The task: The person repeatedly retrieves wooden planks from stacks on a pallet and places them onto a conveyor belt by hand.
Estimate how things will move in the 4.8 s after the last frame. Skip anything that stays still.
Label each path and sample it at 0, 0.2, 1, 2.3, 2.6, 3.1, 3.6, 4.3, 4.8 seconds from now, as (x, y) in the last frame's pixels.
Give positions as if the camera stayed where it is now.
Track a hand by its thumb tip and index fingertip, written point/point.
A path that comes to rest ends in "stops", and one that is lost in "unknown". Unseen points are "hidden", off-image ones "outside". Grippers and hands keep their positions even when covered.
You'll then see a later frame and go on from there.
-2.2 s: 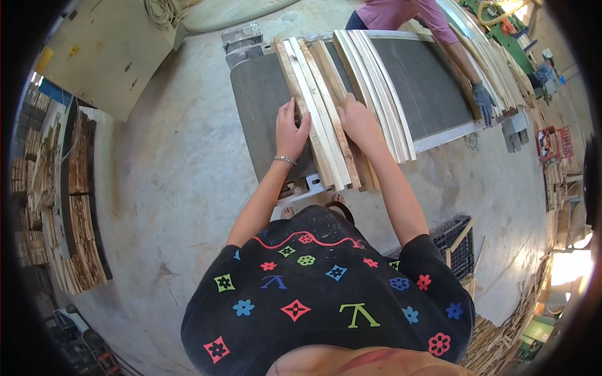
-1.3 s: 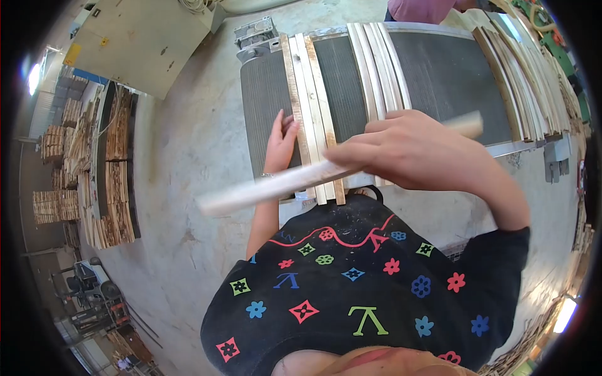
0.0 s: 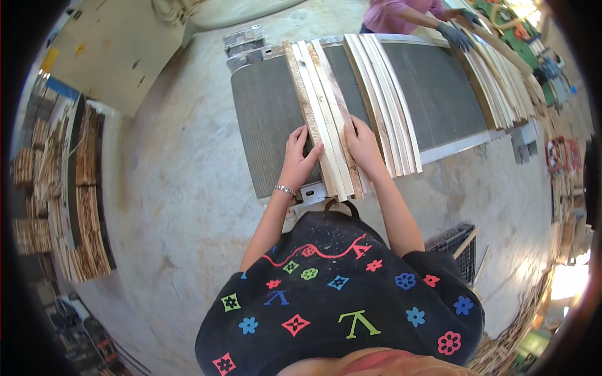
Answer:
bundle of pale wooden planks: (325, 113) (326, 113) (356, 110) stops
left hand: (320, 145)/(306, 127) (320, 154)/(308, 131) (349, 272)/(351, 260) (366, 363)/(366, 360) (319, 363)/(320, 356) (313, 375)/(318, 368) (304, 360)/(310, 353) outside outside
right hand: (348, 124)/(349, 116) (361, 176)/(365, 165) (341, 350)/(347, 345) (264, 359)/(261, 353) outside/(259, 370) outside outside outside outside

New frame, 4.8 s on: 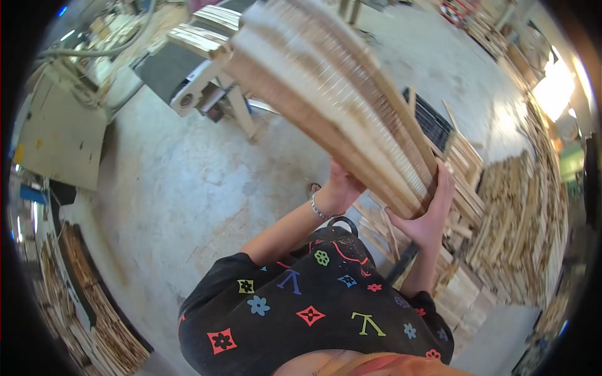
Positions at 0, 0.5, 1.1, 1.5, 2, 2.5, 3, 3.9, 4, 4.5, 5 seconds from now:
bundle of white and brown wooden planks: (339, 105) (258, 29) (173, 37) (160, 47) (165, 55) (169, 63) (174, 61) (173, 58) (173, 52) (184, 47) (184, 47)
left hand: (330, 158)/(372, 134) (244, 36)/(276, 26) (153, 29)/(174, 15) (148, 40)/(161, 31) (144, 57)/(156, 52) (155, 57)/(156, 64) (166, 59)/(160, 63) (158, 57)/(159, 58) (159, 50)/(159, 49) (234, 32)/(243, 30) (413, 223)/(429, 209)
right hand: (389, 206)/(434, 155) (323, 49)/(289, 54) (206, 31)/(188, 45) (171, 32)/(159, 44) (174, 40)/(162, 52) (178, 48)/(178, 49) (179, 52)/(181, 50) (193, 52)/(192, 53) (207, 60)/(205, 62) (262, 87)/(265, 85) (363, 268)/(367, 267)

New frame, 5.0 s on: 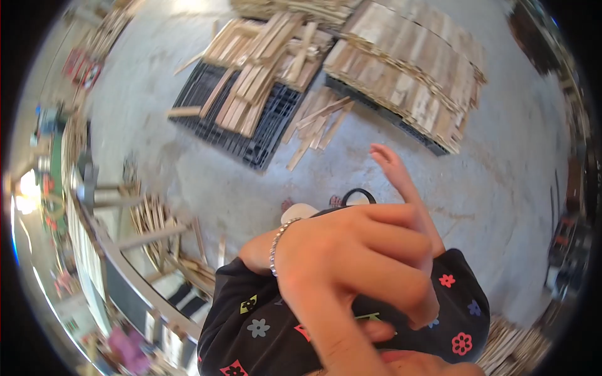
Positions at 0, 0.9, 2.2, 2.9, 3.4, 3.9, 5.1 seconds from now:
bundle of streaked wooden planks: hidden (474, 81) (478, 90) (475, 92) (484, 129) (386, 106) (130, 269)
left hand: (390, 324)/(388, 370) (378, 130)/(370, 126) (465, 109)/(456, 118) (460, 122)/(455, 126) (458, 132)/(453, 141) (392, 106)/(398, 103) (150, 298)/(133, 279)
right hand: (375, 156)/(372, 150) (409, 217)/(405, 219) (467, 98)/(460, 103) (468, 109)/(463, 112) (485, 147)/(479, 152) (432, 131)/(419, 105) (141, 212)/(154, 224)

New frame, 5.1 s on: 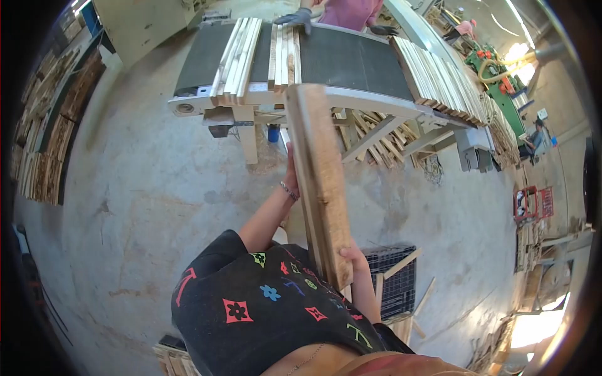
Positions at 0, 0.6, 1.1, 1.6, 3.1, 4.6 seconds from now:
bundle of streaked wooden planks: (320, 183) (372, 93) (382, 82) (381, 72) (390, 70) (389, 64)
single light wooden plank: hidden hidden hidden hidden (399, 73) (411, 82)
left hand: (285, 140)/(330, 137) (384, 84)/(358, 66) (389, 82)/(376, 55) (391, 71)/(377, 53) (373, 102)/(373, 114) (403, 85)/(391, 66)
right hand: (344, 251)/(332, 225) (383, 122)/(363, 112) (387, 103)/(371, 96) (399, 196)/(387, 201) (407, 114)/(402, 112) (448, 83)/(441, 77)

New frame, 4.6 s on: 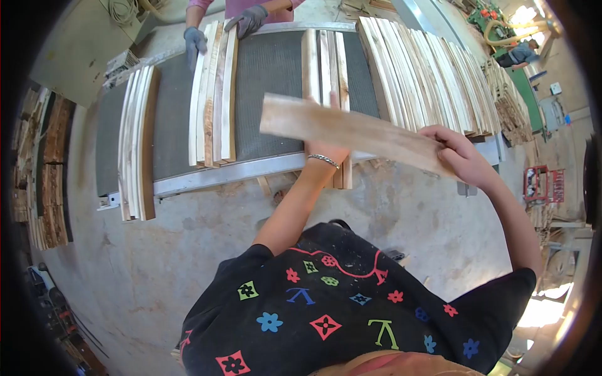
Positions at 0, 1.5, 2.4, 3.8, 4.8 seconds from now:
bundle of streaked wooden planks: (325, 94) (330, 98) (337, 93) (299, 99) (287, 85)
single light wooden plank: (362, 134) (350, 107) (348, 98) (315, 99) hidden
left hand: (353, 129)/(330, 96) (362, 124)/(330, 94) (358, 127)/(334, 89) (302, 133)/(272, 106) (310, 99)/(268, 66)
right hand: (432, 156)/(421, 135) (361, 70)/(354, 65) (364, 92)/(357, 73) (307, 124)/(320, 96) (329, 199)/(329, 180)

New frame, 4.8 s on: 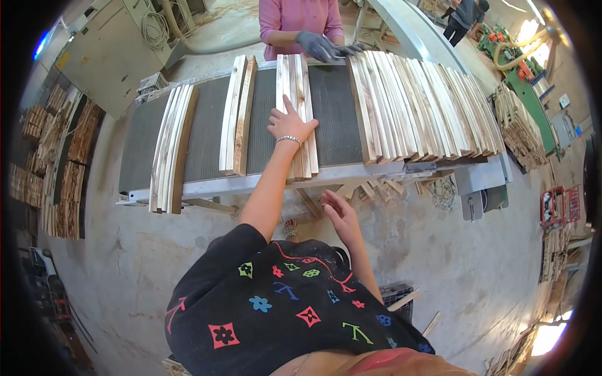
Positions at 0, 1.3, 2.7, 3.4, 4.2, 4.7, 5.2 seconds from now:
bundle of tan wooden planks: hidden outside outside outside (407, 241) (395, 195) (344, 140)
left hand: (315, 125)/(282, 97) (348, 332)/(350, 329) outside outside (390, 220)/(413, 254) (372, 193)/(385, 169) (297, 150)/(330, 123)
right hand: (327, 207)/(328, 192) (317, 340)/(319, 336) outside outside (385, 290)/(351, 242) (382, 270)/(395, 227) (360, 213)/(406, 170)

